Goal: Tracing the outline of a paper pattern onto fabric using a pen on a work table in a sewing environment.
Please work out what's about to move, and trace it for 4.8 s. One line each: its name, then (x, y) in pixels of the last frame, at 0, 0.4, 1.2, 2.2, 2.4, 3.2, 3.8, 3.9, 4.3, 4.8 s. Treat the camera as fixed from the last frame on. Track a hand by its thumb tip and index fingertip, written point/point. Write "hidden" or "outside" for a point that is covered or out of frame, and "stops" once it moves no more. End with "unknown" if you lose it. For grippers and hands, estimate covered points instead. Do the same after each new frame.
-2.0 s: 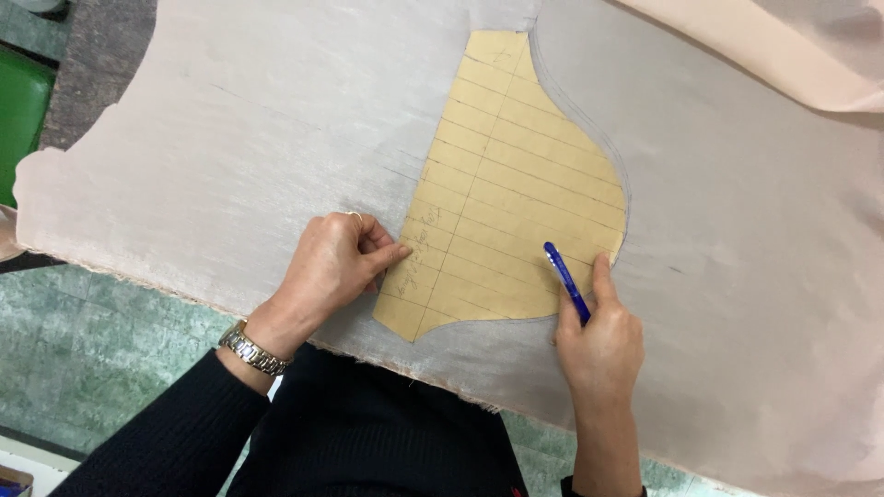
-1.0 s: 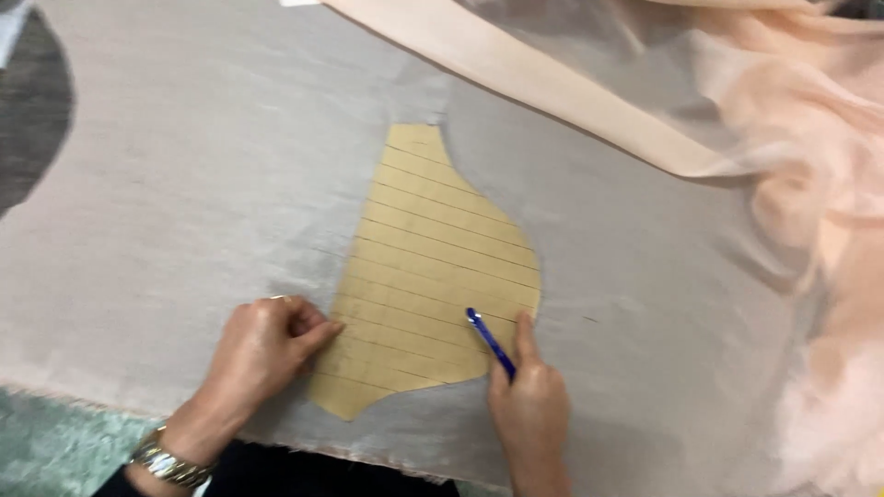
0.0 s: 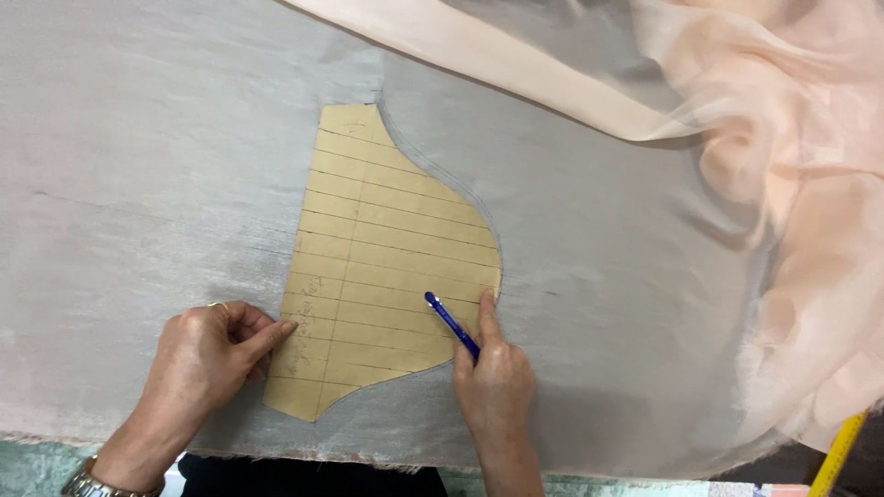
blue ballpoint pen: (460, 334) (470, 335) (472, 327) (469, 330) (472, 332) (457, 338) (449, 338) (448, 335) (458, 333) (622, 367)
left hand: (288, 325)/(273, 349) (303, 331)/(285, 346) (303, 322)/(281, 342) (303, 321)/(282, 340) (305, 322)/(283, 341) (289, 312)/(330, 283) (322, 286)/(331, 295) (348, 294)/(374, 290) (359, 295)/(395, 303) (357, 288)/(474, 313)
right hand: (464, 345)/(491, 293) (474, 348)/(496, 297) (467, 330)/(495, 293) (463, 333)/(496, 293) (464, 334)/(498, 295) (460, 352)/(488, 297) (447, 347)/(485, 295) (446, 346)/(485, 293) (450, 338)/(486, 291) (602, 360)/(560, 352)

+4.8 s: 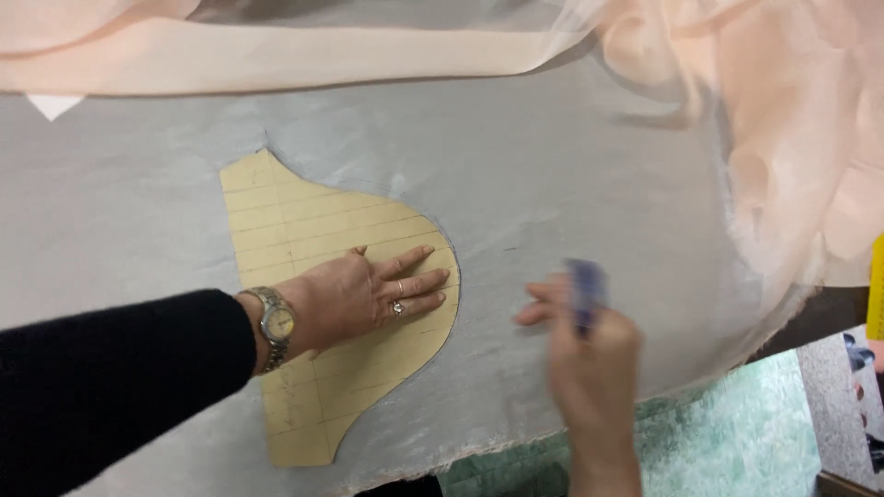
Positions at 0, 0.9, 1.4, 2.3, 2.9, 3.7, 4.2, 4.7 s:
blue ballpoint pen: (584, 294) (516, 334) (507, 326) (508, 345) (505, 365) (495, 389) (489, 393) (479, 421)
left hand: (324, 323)/(442, 301) (307, 339)/(444, 304) (311, 332)/(445, 302) (347, 283)/(448, 300) (308, 324)/(449, 304) (300, 337)/(438, 327) (302, 337)/(433, 340) (300, 343)/(433, 341)
right hand: (561, 296)/(525, 304) (481, 301)/(477, 287) (475, 296)/(470, 280) (473, 314)/(471, 300) (471, 331)/(466, 317) (461, 353)/(459, 336) (459, 355)/(458, 337) (449, 377)/(447, 360)

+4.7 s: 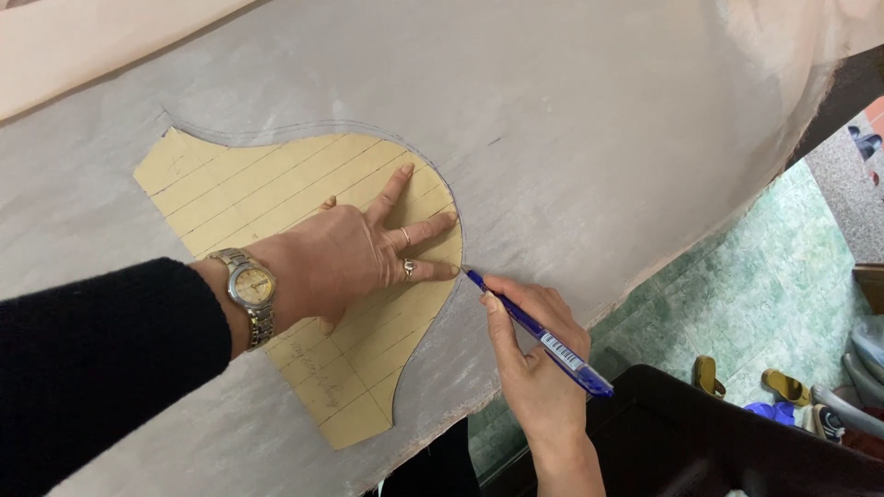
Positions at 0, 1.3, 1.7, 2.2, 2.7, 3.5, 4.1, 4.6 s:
blue ballpoint pen: (537, 331) (563, 368) (582, 387) (576, 467) (519, 353) outside outside (459, 448)
left hand: (320, 326)/(457, 272) (321, 317)/(453, 279) (318, 324)/(449, 279) (318, 326)/(450, 278) (312, 338)/(443, 287) unknown
right hand: (489, 299)/(480, 284) (509, 326)/(504, 305) (562, 351)/(551, 334) (564, 423)/(544, 399) (491, 323)/(484, 310) outside outside (430, 412)/(409, 387)

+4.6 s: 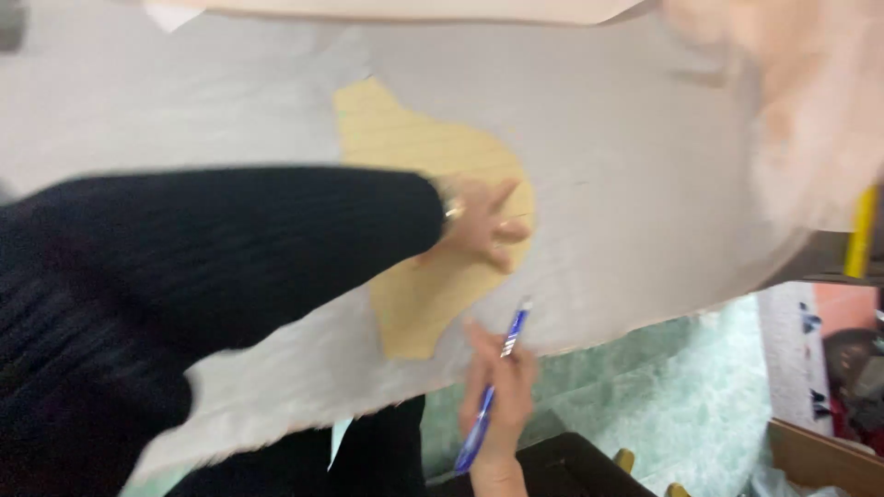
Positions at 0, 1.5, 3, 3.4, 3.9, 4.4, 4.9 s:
blue ballpoint pen: (492, 388) (503, 302) (559, 325) (555, 332) (542, 345) stops
right hand: (477, 355)/(467, 332) (456, 318)/(501, 272) (545, 302)/(536, 285) (542, 306)/(532, 290) (523, 319)/(516, 304) stops

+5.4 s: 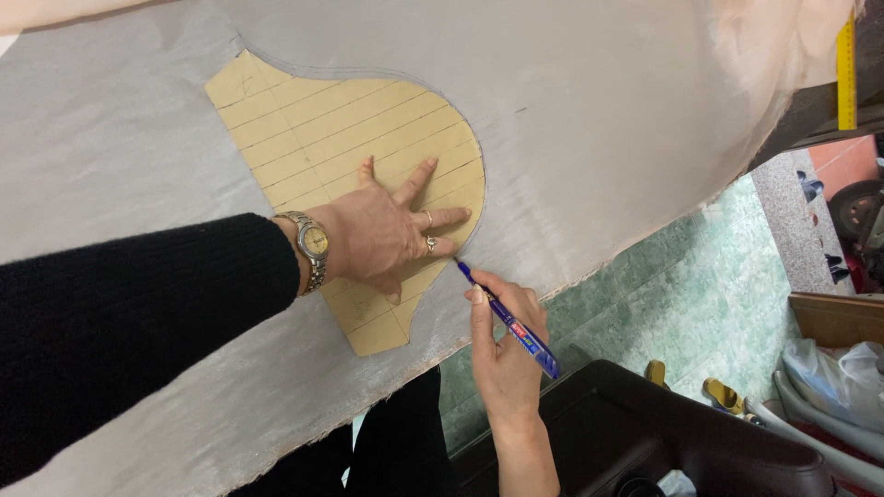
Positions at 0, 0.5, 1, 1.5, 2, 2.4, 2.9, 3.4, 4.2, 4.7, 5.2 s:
blue ballpoint pen: (506, 316) (502, 304) (463, 262) (462, 267) (501, 337) (488, 338) (481, 350) (483, 364) (479, 361) (475, 372) (443, 296)
left hand: (397, 304)/(460, 248) (396, 305)/(463, 247) (388, 293)/(446, 251) (388, 302)/(421, 276) (392, 308)/(426, 281) (393, 308)/(426, 285) (391, 310)/(429, 282) (390, 311)/(426, 285) (388, 309)/(421, 292) stops
right hand: (476, 295)/(469, 278) (487, 281)/(478, 258) (429, 296)/(456, 246) (433, 299)/(453, 253) (472, 318)/(468, 291) (458, 318)/(453, 298) (451, 329)/(446, 307) (446, 343)/(441, 326) (446, 340)/(441, 321) (440, 351)/(433, 335) (410, 322)/(427, 281)

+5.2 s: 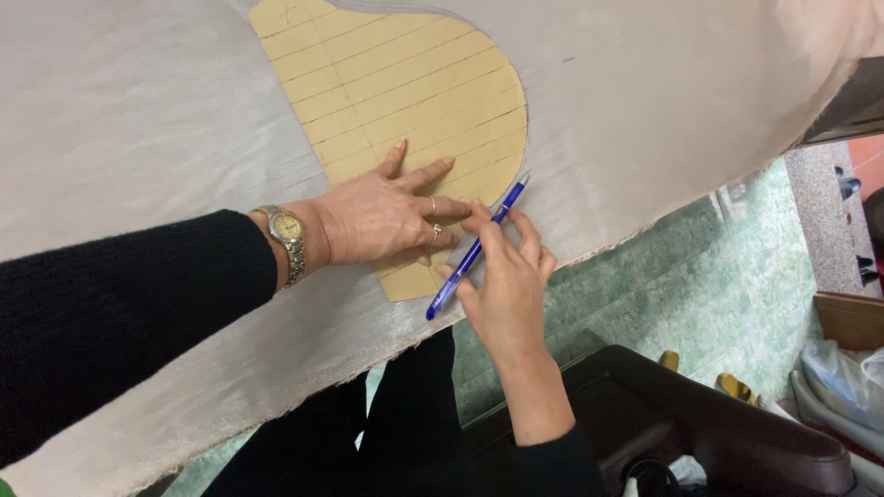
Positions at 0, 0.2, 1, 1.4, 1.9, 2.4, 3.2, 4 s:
blue ballpoint pen: (478, 247) (478, 243) (525, 323) (514, 322) (514, 323) (509, 341) (511, 340) (515, 345)
left hand: (417, 262)/(448, 243) (421, 265)/(441, 248) (396, 260)/(428, 267) (388, 268)/(431, 281) (392, 268)/(429, 282) (395, 270)/(428, 280) (394, 272)/(432, 284) (387, 269)/(431, 283)
right hand: (443, 272)/(464, 229) (443, 272)/(465, 230) (492, 301)/(484, 283) (480, 302)/(471, 286) (481, 302)/(472, 286) (476, 318)/(463, 311) (478, 315)/(465, 308) (476, 322)/(465, 318)

